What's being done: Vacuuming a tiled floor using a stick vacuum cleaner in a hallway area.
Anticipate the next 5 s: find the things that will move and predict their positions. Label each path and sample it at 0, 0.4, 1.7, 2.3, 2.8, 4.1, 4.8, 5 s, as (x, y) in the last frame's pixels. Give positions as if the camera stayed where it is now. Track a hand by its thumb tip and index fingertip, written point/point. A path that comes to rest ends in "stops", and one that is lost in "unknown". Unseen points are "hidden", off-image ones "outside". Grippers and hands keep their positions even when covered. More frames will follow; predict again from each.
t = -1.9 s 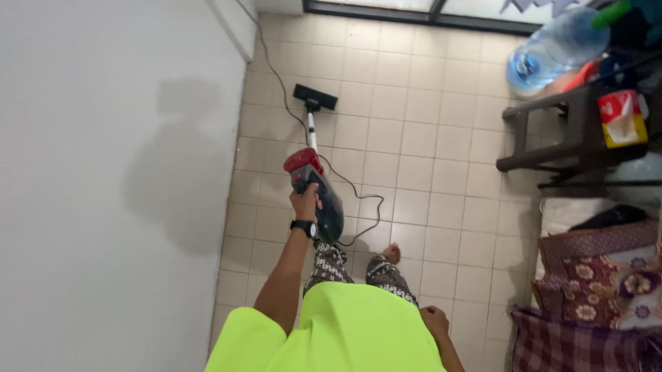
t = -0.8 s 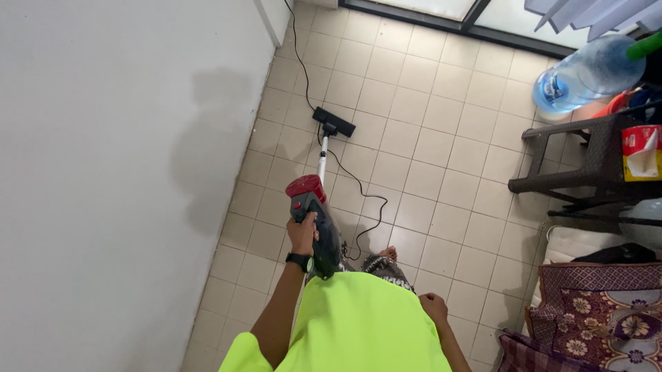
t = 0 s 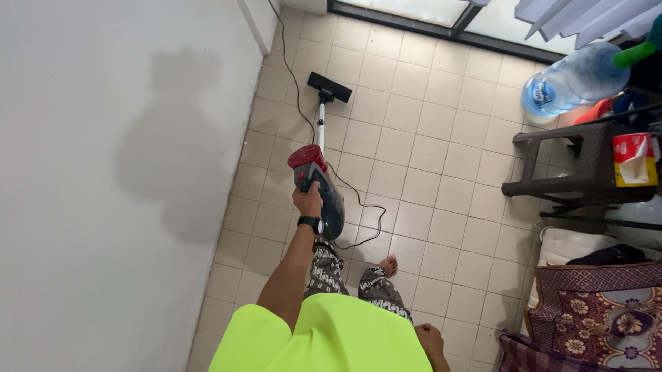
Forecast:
red and black stick vacuum cleaner: (310, 168) (298, 212) (299, 212) (276, 251) (264, 231) (262, 188) (273, 146) (272, 138)
left hand: (318, 184)/(316, 187) (310, 229)/(307, 233) (305, 241)/(301, 250) (293, 277)/(290, 281) (279, 251)/(274, 261) (273, 211)/(269, 217) (283, 163)/(280, 168) (283, 157)/(280, 162)
right hand: (417, 328)/(412, 331) (427, 313)/(423, 316) (424, 321)/(421, 322) (430, 315)/(426, 316) (424, 312)/(420, 313) (402, 304)/(399, 308) (396, 308)/(394, 313) (394, 307)/(392, 310)

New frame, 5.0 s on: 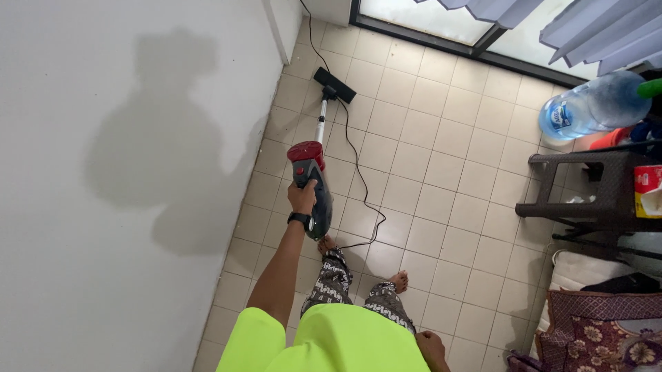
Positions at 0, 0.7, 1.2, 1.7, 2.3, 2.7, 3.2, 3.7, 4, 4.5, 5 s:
red and black stick vacuum cleaner: (306, 162) (271, 194) (275, 159) (270, 163) (270, 219) (276, 254) (299, 207) (321, 252) (324, 239) (333, 169) (324, 202)
left hand: (315, 183)/(312, 187) (279, 215)/(275, 220) (283, 177)/(281, 180) (280, 180)/(277, 185) (286, 240)/(281, 251) (293, 278)/(288, 288) (313, 225)/(309, 230) (337, 277)/(334, 282) (339, 263)/(334, 274) (339, 190)/(337, 196) (335, 224)/(331, 228)
right hand: (418, 338)/(414, 340) (410, 316)/(410, 319) (410, 326)/(408, 331) (411, 321)/(409, 325) (419, 317)/(417, 319) (425, 322)/(422, 323) (431, 341)/(426, 342) (441, 338)/(436, 340) (443, 341)/(438, 343) (418, 355)/(413, 357) (430, 349)/(425, 351)

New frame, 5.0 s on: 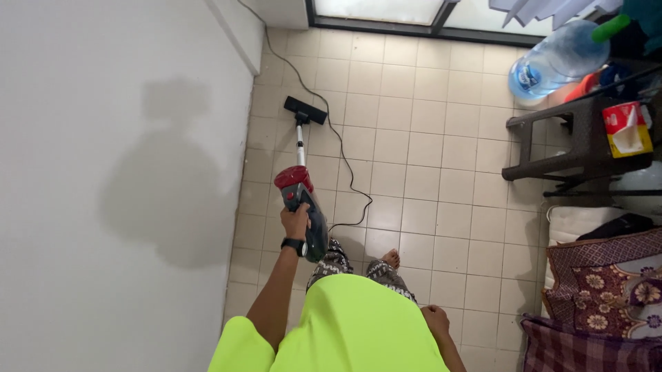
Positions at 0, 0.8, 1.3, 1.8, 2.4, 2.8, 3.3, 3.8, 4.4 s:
red and black stick vacuum cleaner: (295, 187) (314, 225) (313, 178) (310, 193) (344, 189) (361, 163) (358, 134) (353, 162) (385, 206)
left hand: (308, 206)/(305, 210) (331, 243)/(327, 248) (326, 188)/(326, 194) (332, 202)/(322, 206) (288, 242)/(292, 243) (280, 296)/(281, 299) (268, 282)/(272, 284) (274, 298)/(278, 299) (288, 284)/(291, 285)
right hand: (424, 312)/(420, 315) (443, 304)/(440, 306) (350, 228)/(351, 217) (318, 232)/(322, 223) (358, 218)/(359, 213) (368, 192)/(371, 188) (363, 155)/(368, 156) (359, 183)/(362, 183) (398, 229)/(401, 225)

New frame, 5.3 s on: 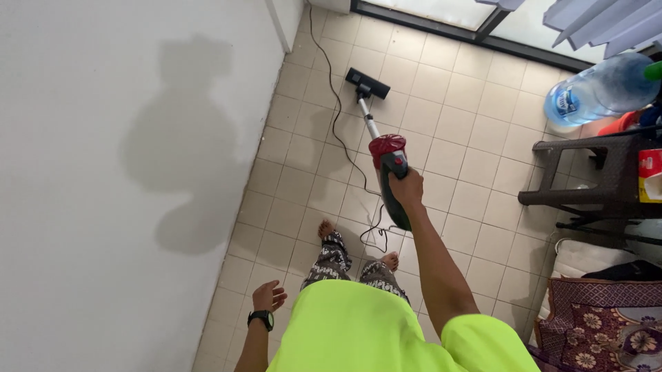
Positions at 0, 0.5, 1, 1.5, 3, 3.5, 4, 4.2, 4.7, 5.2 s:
red and black stick vacuum cleaner: (389, 154) (390, 208) (399, 227) (403, 172) (468, 205) (446, 229) (486, 257) (503, 239) (531, 208) (532, 269)
left hand: (277, 281)/(279, 283) (292, 294)/(293, 296) (288, 276)/(291, 278) (267, 282)/(270, 285) (328, 322)/(327, 324) (297, 281)/(297, 283) (328, 255)/(328, 254) (342, 281)/(341, 283) (373, 308)/(371, 309) (359, 270)/(357, 271)
right hand: (392, 175)/(396, 176) (398, 237)/(398, 234) (408, 256)/(410, 254) (404, 195)/(406, 198) (469, 224)/(471, 225) (449, 256)/(450, 258) (498, 287)/(495, 294) (511, 267)/(512, 266) (530, 230)/(532, 232) (539, 299)/(540, 301)

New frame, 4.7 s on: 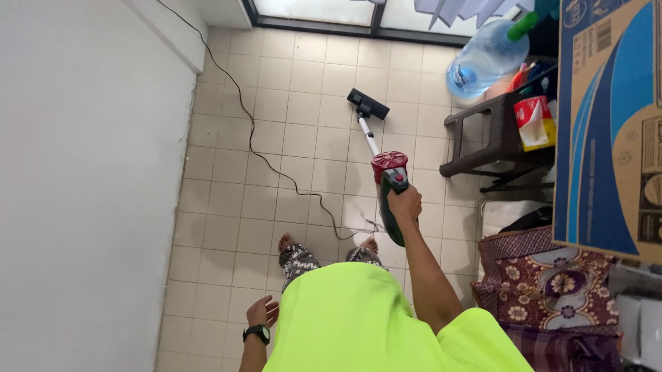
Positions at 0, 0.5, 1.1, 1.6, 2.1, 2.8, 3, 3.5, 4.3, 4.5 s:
red and black stick vacuum cleaner: (391, 169) (393, 225) (421, 195) (434, 193) (428, 237) (441, 195) (432, 218) (434, 227) (447, 242) (442, 277)
left hand: (270, 296)/(272, 298) (250, 261)/(252, 263) (268, 274)/(270, 277) (269, 277)/(271, 280) (262, 251)/(265, 252) (272, 275)/(273, 279) (261, 265)/(263, 268) (272, 250)/(275, 253) (283, 304)/(286, 304) (279, 325)/(282, 324)
right hand: (392, 190)/(399, 192) (400, 252)/(407, 255) (423, 219)/(427, 221) (432, 217)/(434, 219) (427, 264)/(432, 268) (432, 216)/(434, 217) (426, 242)/(428, 244) (428, 251)/(432, 253) (444, 267)/(447, 267) (441, 305)/(446, 304)

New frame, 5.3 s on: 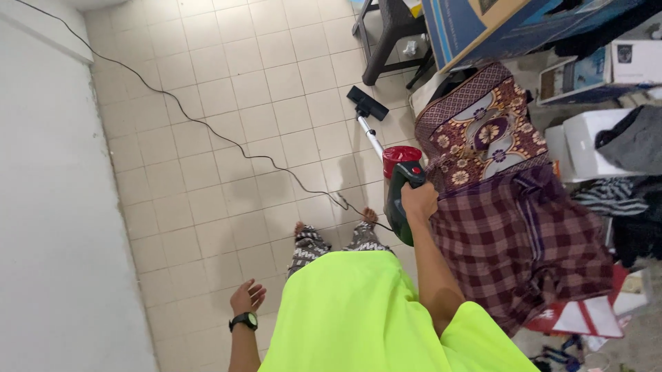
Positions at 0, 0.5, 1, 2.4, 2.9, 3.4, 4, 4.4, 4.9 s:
red and black stick vacuum cleaner: (403, 164) (433, 172) (429, 215) (366, 200) (367, 168) (340, 198) (349, 151) (347, 165) (315, 207)
left hand: (251, 281)/(255, 280) (298, 297)/(301, 295) (257, 288)/(260, 287) (377, 221)/(369, 222) (371, 184)/(367, 189) (348, 217)/(341, 215) (356, 166)/(353, 172) (358, 183)/(352, 188) (328, 220)/(326, 226)
right hand: (408, 184)/(416, 188) (440, 196)/(445, 197) (433, 239)/(440, 241) (383, 230)/(373, 225) (444, 274)/(439, 277) (430, 272)/(424, 275) (450, 291)/(448, 293) (442, 284)/(439, 287) (415, 271)/(413, 272)

